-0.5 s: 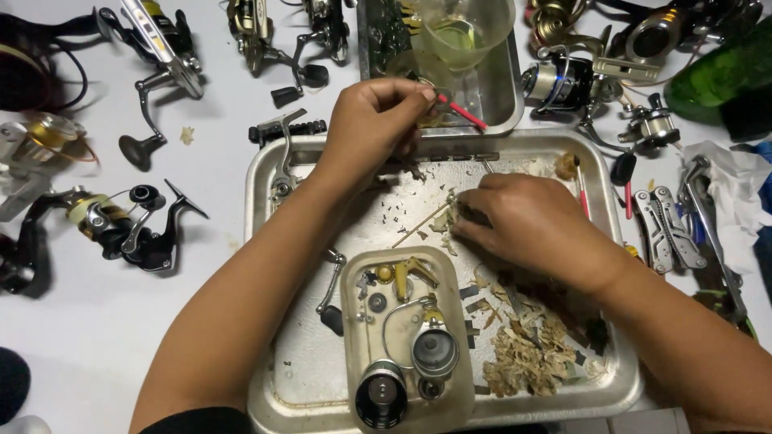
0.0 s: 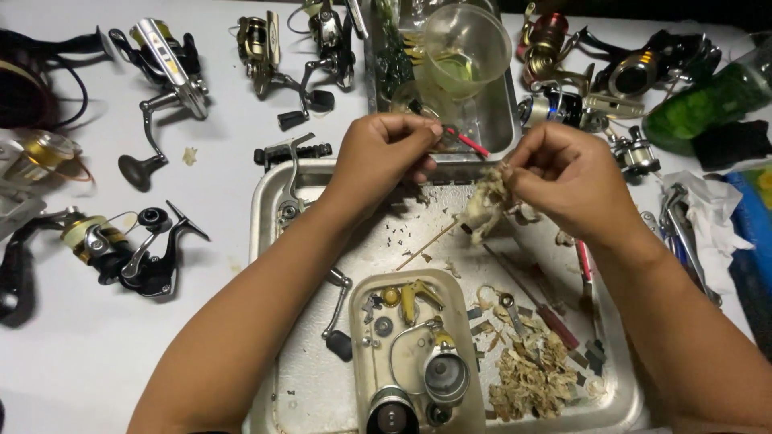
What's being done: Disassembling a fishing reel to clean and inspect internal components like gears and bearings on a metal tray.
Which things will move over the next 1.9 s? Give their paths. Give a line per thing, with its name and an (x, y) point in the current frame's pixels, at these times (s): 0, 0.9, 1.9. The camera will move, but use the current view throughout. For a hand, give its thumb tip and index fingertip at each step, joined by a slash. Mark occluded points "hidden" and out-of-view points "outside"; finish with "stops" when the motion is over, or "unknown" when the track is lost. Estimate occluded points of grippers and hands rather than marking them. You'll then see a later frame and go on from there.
stained crumpled tissue: (487, 203) (459, 159) (448, 165)
small metal reel part: (444, 129) hidden (453, 143)
left hand: (437, 132)/(442, 125) (461, 149)/(463, 137) (450, 148)/(453, 135)
right hand: (504, 181)/(504, 168) (463, 148)/(468, 142) (458, 167)/(454, 160)

